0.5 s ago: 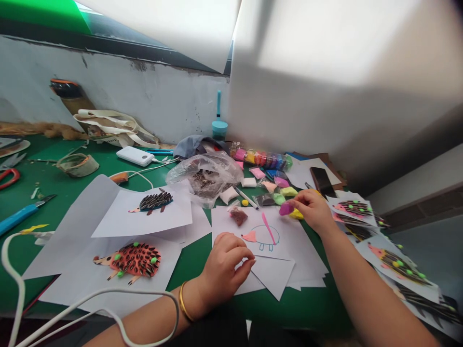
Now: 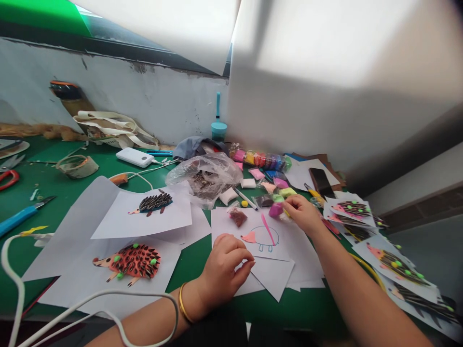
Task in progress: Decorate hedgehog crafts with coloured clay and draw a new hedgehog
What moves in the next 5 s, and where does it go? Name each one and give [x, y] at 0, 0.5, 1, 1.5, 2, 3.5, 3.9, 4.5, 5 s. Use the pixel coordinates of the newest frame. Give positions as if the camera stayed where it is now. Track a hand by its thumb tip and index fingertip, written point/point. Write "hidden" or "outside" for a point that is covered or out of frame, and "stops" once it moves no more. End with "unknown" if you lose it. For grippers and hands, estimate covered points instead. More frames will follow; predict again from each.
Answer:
left hand: [250, 260]/[253, 262] [251, 260]/[253, 262] [250, 258]/[252, 260] [243, 245]/[241, 251] [246, 245]/[246, 253] [245, 249]/[243, 256] [247, 251]/[244, 258] [249, 249]/[246, 256] [275, 219]/[271, 225]
right hand: [283, 203]/[285, 209] [283, 203]/[284, 209] [283, 207]/[279, 206] [282, 211]/[279, 210] [248, 251]/[244, 247] [266, 230]/[263, 232] [284, 201]/[283, 204] [280, 197]/[277, 199] [276, 205]/[273, 205]

